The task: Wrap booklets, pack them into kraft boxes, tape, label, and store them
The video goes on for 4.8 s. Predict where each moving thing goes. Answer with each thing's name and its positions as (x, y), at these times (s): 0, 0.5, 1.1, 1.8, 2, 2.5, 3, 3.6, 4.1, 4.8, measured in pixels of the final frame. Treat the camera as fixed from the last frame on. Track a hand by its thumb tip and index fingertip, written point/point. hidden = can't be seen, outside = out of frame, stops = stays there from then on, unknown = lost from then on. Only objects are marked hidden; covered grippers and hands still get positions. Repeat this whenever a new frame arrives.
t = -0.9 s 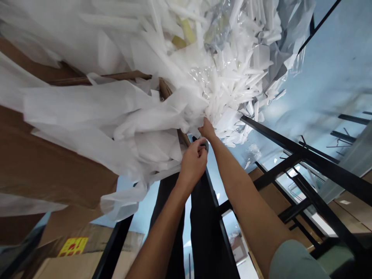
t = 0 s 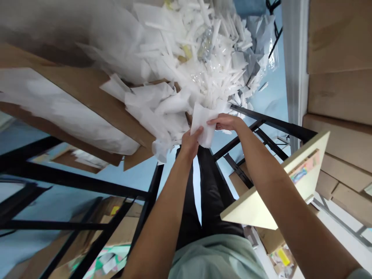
white foam wrapping sheet: (203, 124) (310, 222) (315, 220) (308, 217) (308, 216) (313, 209) (331, 220) (331, 220) (331, 220) (319, 215)
pink booklet: (305, 167) (305, 167) (305, 167) (305, 167) (305, 167) (305, 167) (297, 165) (312, 212) (290, 198) (295, 197)
left hand: (204, 126)/(202, 126) (253, 176)/(238, 160) (286, 200)/(279, 201) (282, 201)/(280, 196) (284, 199)/(281, 200) (286, 203)/(288, 199) (289, 167)/(291, 161) (311, 218)/(302, 213) (289, 198)/(290, 192) (297, 202)/(289, 201)
right hand: (205, 125)/(206, 121) (267, 167)/(262, 159) (297, 206)/(296, 200) (291, 208)/(292, 218) (290, 206)/(292, 217) (290, 203)/(290, 197) (288, 180)/(290, 171) (309, 215)/(307, 207) (290, 203)/(289, 198) (292, 203)/(290, 199)

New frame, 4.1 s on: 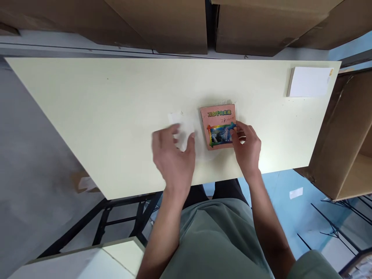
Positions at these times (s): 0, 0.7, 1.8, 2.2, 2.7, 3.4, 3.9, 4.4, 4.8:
white foam wrapping sheet: (195, 136) (218, 122) (119, 154) (73, 131) (92, 121) stops
pink booklet: (220, 126) (220, 120) (113, 149) (71, 124) (92, 117) stops
left hand: (192, 134)/(182, 127) (225, 124)/(229, 129) (98, 155)/(108, 160) (56, 133)/(57, 122) (78, 121)/(65, 113) outside outside outside outside
right hand: (235, 130)/(232, 123) (229, 129)/(232, 124) (136, 155)/(153, 149) (86, 126)/(93, 129) (115, 120)/(112, 121) outside outside outside outside

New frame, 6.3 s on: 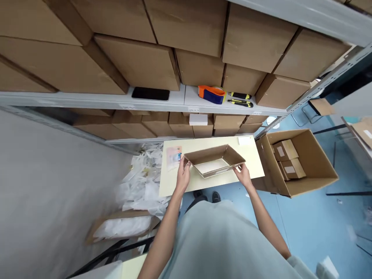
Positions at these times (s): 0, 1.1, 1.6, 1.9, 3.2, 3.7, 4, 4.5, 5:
kraft box with white label: (214, 160) (218, 157) (219, 154) (220, 151) (219, 158) (215, 157) stops
orange and blue tape dispenser: (212, 94) (212, 94) (212, 94) (212, 94) (212, 94) (212, 94) (206, 93) (207, 92) (220, 131)
right hand: (233, 167)/(235, 162) (228, 166)/(228, 158) (234, 158)/(232, 154) (232, 151)/(238, 138) (232, 150)/(232, 151) (228, 147)/(229, 149) (213, 97)/(214, 93) (213, 99)/(212, 93) (218, 138)/(215, 134)

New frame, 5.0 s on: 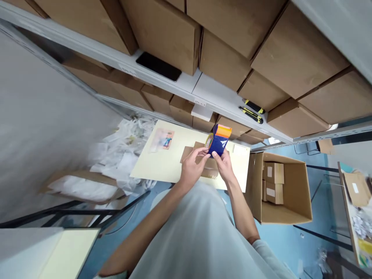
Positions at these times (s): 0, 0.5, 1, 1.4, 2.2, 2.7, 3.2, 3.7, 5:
orange and blue tape dispenser: (219, 140) (213, 158) (220, 166) (224, 172) (217, 174) (223, 158) (216, 157) (215, 157) (245, 169)
left hand: (209, 153)/(208, 149) (204, 154)/(203, 141) (217, 164)/(221, 163) (217, 169)/(225, 172) (205, 171)/(207, 173) (190, 149)/(188, 151) (187, 151)/(186, 152) (193, 152)/(192, 153) (200, 155)/(198, 154)
right hand: (213, 151)/(212, 142) (210, 169)/(208, 162) (220, 178)/(218, 174) (225, 181)/(222, 179) (221, 187)/(223, 186) (224, 163)/(228, 165) (217, 160)/(221, 162) (215, 160)/(220, 163) (244, 174)/(249, 174)

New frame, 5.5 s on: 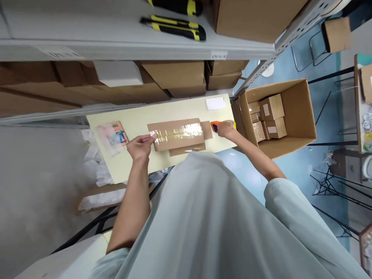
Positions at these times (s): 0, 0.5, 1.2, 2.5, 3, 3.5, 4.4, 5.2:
kraft box with white label: (178, 136) (158, 143) (143, 150) (158, 141) (160, 132) (158, 135) (148, 140) (160, 137)
orange and blue tape dispenser: (221, 126) (176, 95) outside outside stops
right hand: (217, 134)/(218, 131) (176, 107)/(180, 101) outside (188, 131)/(189, 128) (190, 139)/(192, 139) (183, 121)/(187, 121) (178, 139)/(174, 135) (187, 120)/(180, 115)

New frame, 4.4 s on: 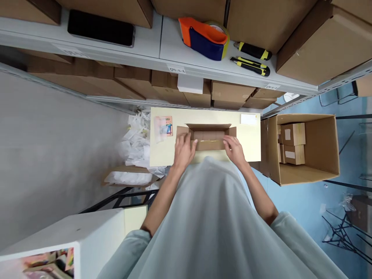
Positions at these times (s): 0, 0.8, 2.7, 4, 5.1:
white foam wrapping sheet: (162, 128) (162, 128) (185, 126) (211, 136) (212, 129)
pink booklet: (164, 126) (164, 126) (186, 124) (211, 136) (212, 129)
kraft box with white label: (208, 137) (206, 137) (214, 134) (214, 134) (211, 128)
left hand: (196, 140)/(194, 135) (201, 150)/(201, 151) (183, 134)/(184, 132) (205, 133)/(207, 131) (202, 136)/(188, 109)
right hand: (225, 142)/(219, 139) (226, 129)/(221, 124) (185, 135)/(193, 128) unknown

